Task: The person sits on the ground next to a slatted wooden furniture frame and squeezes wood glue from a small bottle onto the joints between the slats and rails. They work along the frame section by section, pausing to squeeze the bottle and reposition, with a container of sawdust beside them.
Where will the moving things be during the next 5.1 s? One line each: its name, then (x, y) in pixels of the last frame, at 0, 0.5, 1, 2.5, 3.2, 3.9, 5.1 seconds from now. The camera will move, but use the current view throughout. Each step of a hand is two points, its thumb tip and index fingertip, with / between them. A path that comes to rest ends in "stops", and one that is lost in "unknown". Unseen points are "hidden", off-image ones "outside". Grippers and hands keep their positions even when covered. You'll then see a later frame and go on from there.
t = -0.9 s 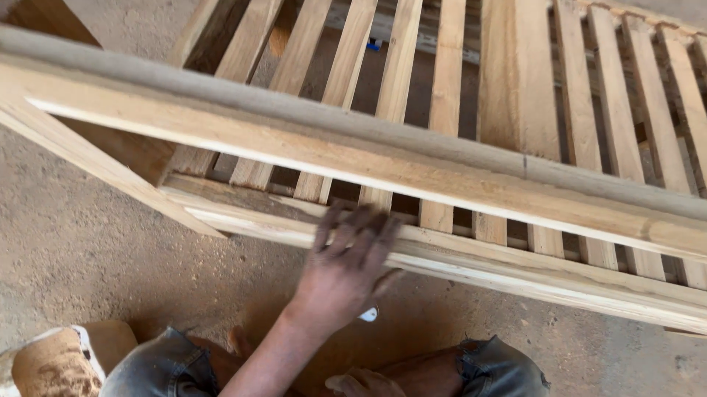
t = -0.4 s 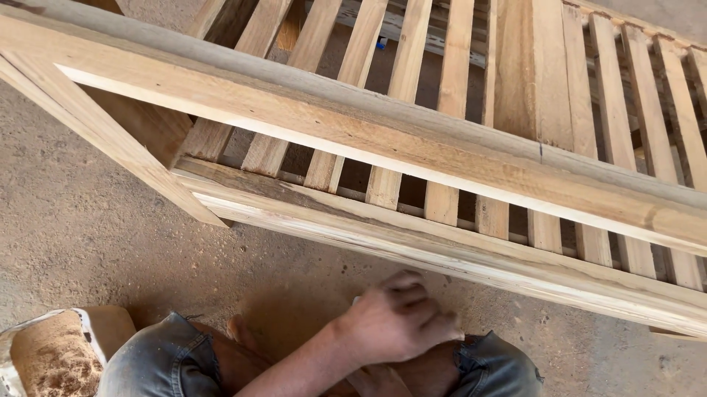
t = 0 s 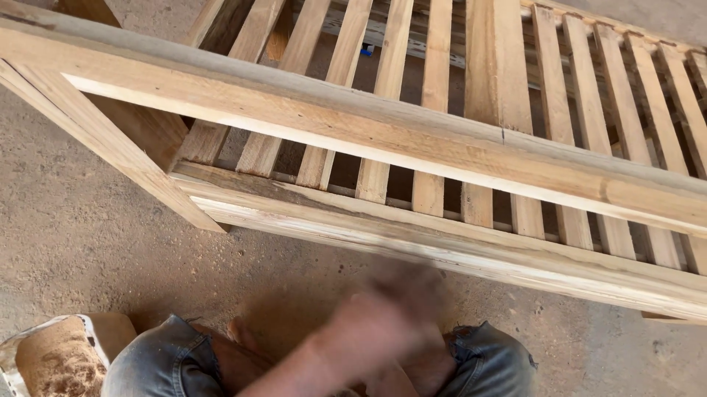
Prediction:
small white glue bottle with blue label: (368, 293) (368, 293) (364, 296) (427, 203) (424, 206) stops
left hand: (419, 307)/(441, 295) (327, 287)/(349, 257) (309, 267)/(304, 262) (309, 272)/(305, 244) (317, 277)/(311, 250) stops
right hand: (335, 383)/(337, 356) (397, 317)/(405, 296) (356, 309)/(366, 290) (445, 206)/(442, 186) stops

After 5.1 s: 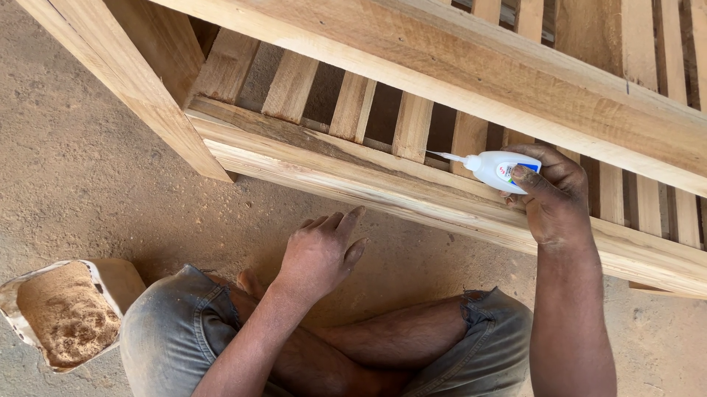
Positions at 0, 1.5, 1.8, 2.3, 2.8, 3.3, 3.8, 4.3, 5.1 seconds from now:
small white glue bottle with blue label: (503, 171) (506, 171) (509, 170) (508, 171) (510, 172) (512, 172) (515, 171) (517, 172) (522, 173)
right hand: (515, 172)/(512, 151) (516, 172)/(514, 154) (519, 172)/(518, 153) (520, 172)/(518, 154) (521, 172)/(520, 154) (525, 172)/(521, 155) (526, 172)/(525, 155) (530, 171)/(526, 155) (532, 172)/(531, 154)

